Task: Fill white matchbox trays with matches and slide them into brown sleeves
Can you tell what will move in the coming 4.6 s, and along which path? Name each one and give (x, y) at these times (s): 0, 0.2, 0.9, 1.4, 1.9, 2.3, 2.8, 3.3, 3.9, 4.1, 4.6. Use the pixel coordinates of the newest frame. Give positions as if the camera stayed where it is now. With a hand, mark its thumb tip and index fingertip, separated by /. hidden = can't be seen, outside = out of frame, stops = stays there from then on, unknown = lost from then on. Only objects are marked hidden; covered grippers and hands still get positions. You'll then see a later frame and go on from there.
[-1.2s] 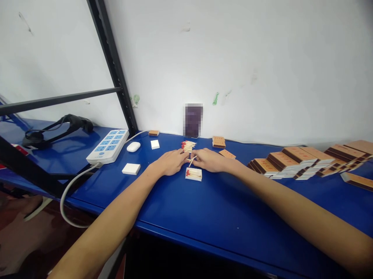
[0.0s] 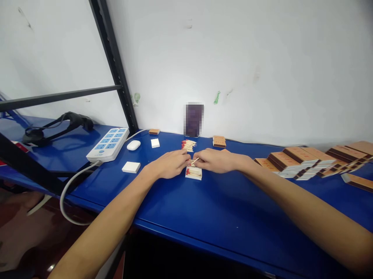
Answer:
left hand: (191, 162)/(186, 167) (192, 164)/(187, 168) (190, 174)/(191, 166) (192, 173)/(193, 164) (194, 174)/(192, 170) (195, 175)/(194, 171) (195, 169)/(192, 168) (194, 168)/(189, 169) (191, 165)/(191, 167) (193, 166)/(192, 167) (195, 166)/(191, 165)
right hand: (195, 163)/(203, 168) (196, 166)/(202, 171) (201, 173)/(204, 174) (199, 163)/(202, 165) (194, 164)/(196, 165) (204, 163)/(205, 166) (199, 162)/(200, 163) (205, 164)/(208, 166) (197, 168)/(197, 170) (199, 165)/(199, 164) (197, 170)/(199, 167)

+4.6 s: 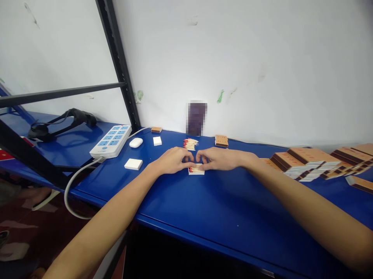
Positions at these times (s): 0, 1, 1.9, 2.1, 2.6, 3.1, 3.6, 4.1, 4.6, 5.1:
left hand: (196, 164)/(193, 163) (181, 152)/(186, 148) stops
right hand: (198, 168)/(200, 165) (197, 154)/(191, 150) (198, 155)/(191, 153) (198, 155)/(191, 153) (196, 155)/(194, 156) (195, 155)/(196, 158) (195, 154)/(194, 152) (195, 155)/(190, 151) stops

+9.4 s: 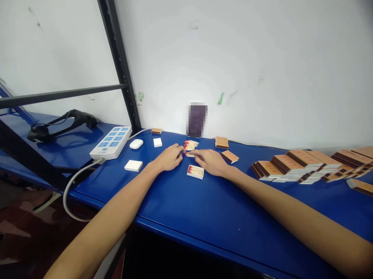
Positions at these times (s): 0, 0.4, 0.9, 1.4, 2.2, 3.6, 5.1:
white matchbox tray: (195, 172) (195, 172) (195, 172) (195, 172) (195, 172) (195, 172) (194, 164)
brown matchbox sleeve: (230, 157) (230, 157) (230, 157) (230, 157) (230, 157) (230, 157) (207, 164)
small bunch of matches: (190, 154) (190, 154) (190, 155) (190, 155) (191, 158) (196, 167) hidden
left hand: (181, 155)/(185, 155) (181, 155)/(185, 154) (181, 155)/(184, 155) (186, 156)/(190, 153) (188, 157)/(189, 156) (193, 167)/(189, 171) (195, 169)/(189, 165)
right hand: (196, 157)/(189, 154) (196, 157)/(188, 153) (196, 157)/(188, 155) (195, 157)/(192, 156) (195, 157)/(197, 160) (199, 169)/(204, 173) (208, 174)/(207, 166)

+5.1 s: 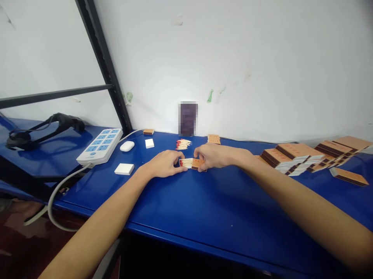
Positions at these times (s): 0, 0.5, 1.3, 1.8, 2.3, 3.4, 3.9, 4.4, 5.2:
brown matchbox sleeve: (199, 164) (199, 165) (198, 165) (196, 166) (190, 166) (256, 156) (258, 157) stops
left hand: (188, 169)/(182, 165) (188, 171)/(184, 166) (187, 162)/(186, 165) (190, 162)/(186, 164) (180, 161)/(191, 158) (185, 158)/(189, 162) (185, 158)/(189, 161) (184, 158)/(189, 162) (169, 144)/(171, 143)
right hand: (201, 173)/(199, 165) (201, 171)/(203, 166) (200, 172)/(197, 164) (196, 172)/(194, 165) (188, 172)/(189, 165) (247, 156)/(257, 158) (257, 172)/(237, 148) (269, 166)/(241, 145) (204, 147)/(201, 137)

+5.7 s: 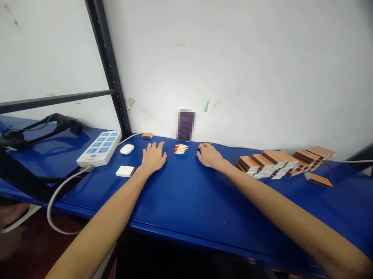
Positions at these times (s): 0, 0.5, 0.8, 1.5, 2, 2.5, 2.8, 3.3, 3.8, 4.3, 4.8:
white matchbox tray: (157, 149) (166, 151) (172, 153) (178, 164) stops
left hand: (164, 152)/(163, 144) (160, 152)/(163, 152) (169, 145)/(172, 144) (179, 167)/(176, 163) (170, 154)/(172, 153) (171, 156)/(175, 154) (172, 156)/(175, 153) (172, 157)/(177, 152) (173, 157)/(177, 156) stops
right hand: (198, 151)/(199, 151) (191, 162)/(185, 155) (183, 155)/(183, 151) (181, 154)/(179, 155) (183, 156)/(184, 159) (181, 154)/(181, 153) (182, 153)/(183, 155) (182, 154)/(184, 157) (182, 156)/(180, 155) (182, 156)/(182, 158) (183, 158)/(183, 161)

